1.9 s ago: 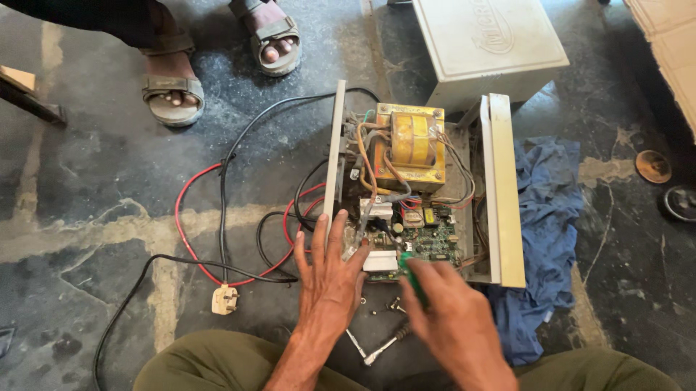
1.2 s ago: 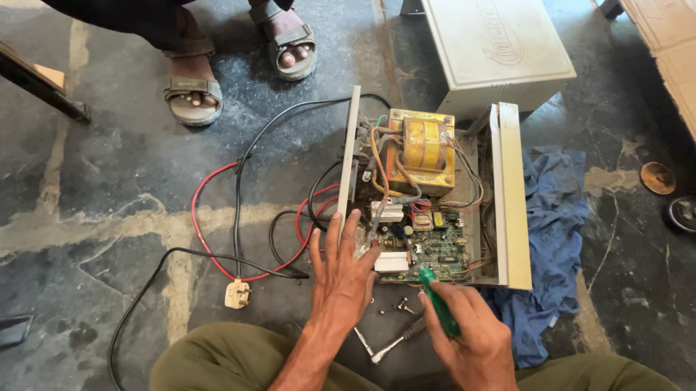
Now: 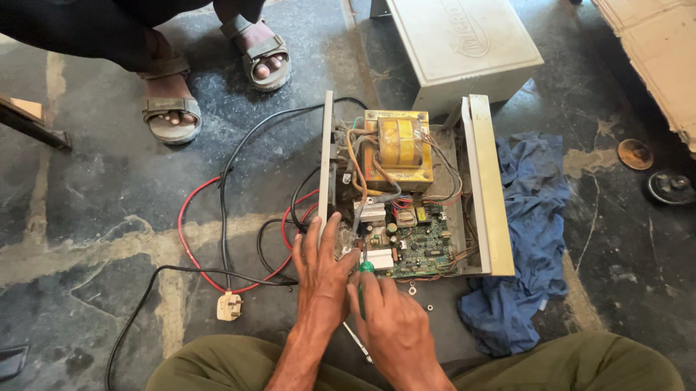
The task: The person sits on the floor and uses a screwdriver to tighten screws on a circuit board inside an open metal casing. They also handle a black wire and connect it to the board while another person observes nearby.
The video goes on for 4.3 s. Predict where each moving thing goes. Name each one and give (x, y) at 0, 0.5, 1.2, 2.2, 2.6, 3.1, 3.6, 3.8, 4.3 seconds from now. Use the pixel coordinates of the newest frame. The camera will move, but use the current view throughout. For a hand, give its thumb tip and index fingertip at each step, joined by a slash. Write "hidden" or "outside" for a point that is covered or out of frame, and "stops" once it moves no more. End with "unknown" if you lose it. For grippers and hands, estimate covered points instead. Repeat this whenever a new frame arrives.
green-handled screwdriver: (365, 268) (371, 267) (414, 275) (416, 281) (386, 322) (377, 337) (344, 305) (359, 302) (349, 308)
left hand: (356, 276)/(359, 252) (358, 275)/(359, 251) (360, 276)/(357, 251) (359, 277)/(356, 249) (301, 232)/(297, 211) (326, 252)/(328, 232) (310, 240)/(310, 221) stops
right hand: (354, 293)/(366, 280) (358, 291)/(368, 275) (417, 293)/(424, 276) (420, 301)/(426, 280) (395, 357)/(395, 334) (388, 377)/(389, 358) (344, 354)/(351, 314) (354, 344)/(366, 306) (345, 339)/(360, 298)

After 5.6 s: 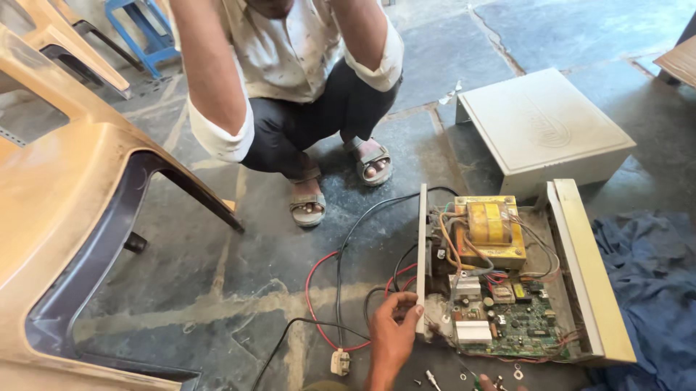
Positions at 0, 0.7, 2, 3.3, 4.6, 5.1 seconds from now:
green-handled screwdriver: (477, 382) (450, 368) (442, 356) (468, 341) (490, 349) (553, 373)
left hand: (417, 308)/(413, 298) (415, 296)/(410, 284) (414, 294)/(410, 284) (407, 296)/(404, 284) (407, 297)/(403, 285) (445, 317)/(427, 293)
right hand: (442, 344)/(429, 299) outside/(467, 363) (437, 388)/(449, 342) (478, 354)/(479, 339) (509, 374)/(497, 345) outside

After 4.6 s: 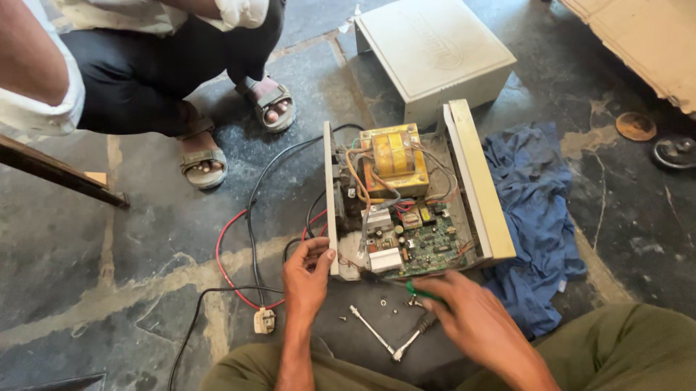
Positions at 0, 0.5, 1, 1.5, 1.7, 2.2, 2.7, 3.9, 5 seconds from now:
green-handled screwdriver: (411, 288) (468, 296) (444, 232) (438, 244) (414, 240) (365, 252) (367, 262) (346, 199) (354, 173)
left hand: (331, 253)/(327, 242) (368, 266)/(350, 245) (367, 261)/(353, 251) (367, 261)/(354, 251) (365, 261)/(351, 254) (363, 261)/(351, 253) (335, 253)/(322, 229) (339, 244)/(329, 222) (344, 244)/(332, 223)
right hand: (428, 307)/(417, 283) (498, 331)/(491, 306) (457, 258)/(462, 231) (452, 274)/(455, 248) (427, 271)/(427, 244) (370, 282)/(367, 250) (370, 307)/(369, 272) (340, 217)/(349, 190) (353, 194)/(359, 170)

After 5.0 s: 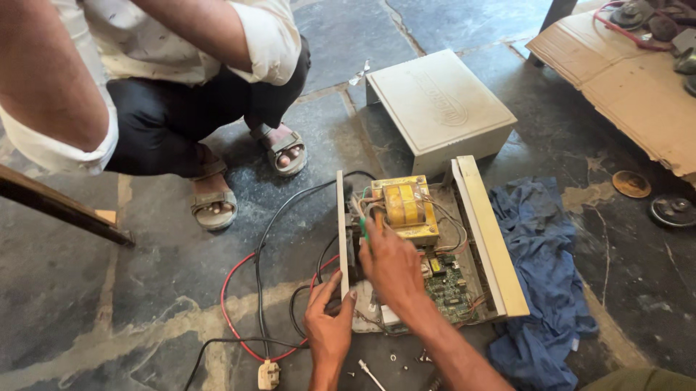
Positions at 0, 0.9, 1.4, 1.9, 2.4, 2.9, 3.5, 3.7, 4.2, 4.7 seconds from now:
green-handled screwdriver: (363, 223) (374, 181) (372, 175) (377, 180) (388, 173) (356, 178) (391, 173) (404, 207) (389, 258) (432, 296)
right hand: (363, 244)/(369, 220) (365, 182)/(371, 175) (363, 174)/(372, 171) (373, 180)/(381, 176) (389, 165)/(396, 166) (354, 182)/(361, 175) (393, 172)/(403, 164) (411, 223)/(413, 207) (390, 289)/(391, 265) (436, 330)/(441, 299)

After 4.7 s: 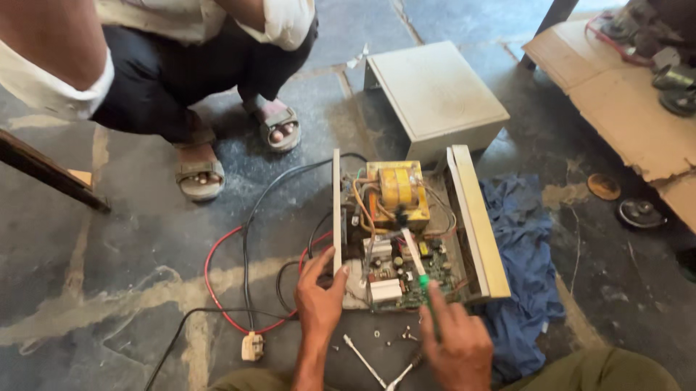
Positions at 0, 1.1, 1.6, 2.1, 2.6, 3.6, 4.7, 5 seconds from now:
green-handled screwdriver: (423, 279) (436, 374) (452, 366) (471, 374) (466, 373) (444, 342) (480, 339) (478, 334)
left hand: (343, 271)/(331, 251) (372, 302)/(370, 278) (348, 323)/(362, 310) (359, 317)/(360, 314) (366, 319)/(361, 315) (373, 300)/(375, 285) (373, 308)/(378, 281) (370, 310)/(377, 282)
right hand: (423, 312)/(431, 282) outside/(451, 383) outside/(467, 369) outside/(490, 377) outside/(485, 378) (473, 368)/(467, 341) (498, 375)/(502, 351) (489, 363)/(490, 339)

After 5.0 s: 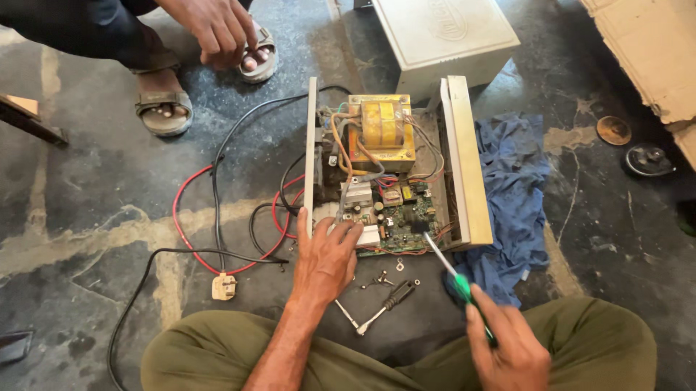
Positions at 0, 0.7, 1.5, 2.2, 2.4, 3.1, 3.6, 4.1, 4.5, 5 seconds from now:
green-handled screwdriver: (459, 280) (456, 261) (430, 251) (432, 255) (433, 246) (429, 255) (437, 257) (451, 248) (462, 222) (454, 215)
right hand: (466, 308)/(471, 285) (460, 289)/(466, 268) (434, 284)/(444, 257) (438, 287)/(438, 258) (444, 294)/(437, 260) (447, 303)/(430, 258) (438, 293)/(443, 262) (446, 290)/(449, 256) (469, 259)/(458, 225) (459, 240)/(467, 213)

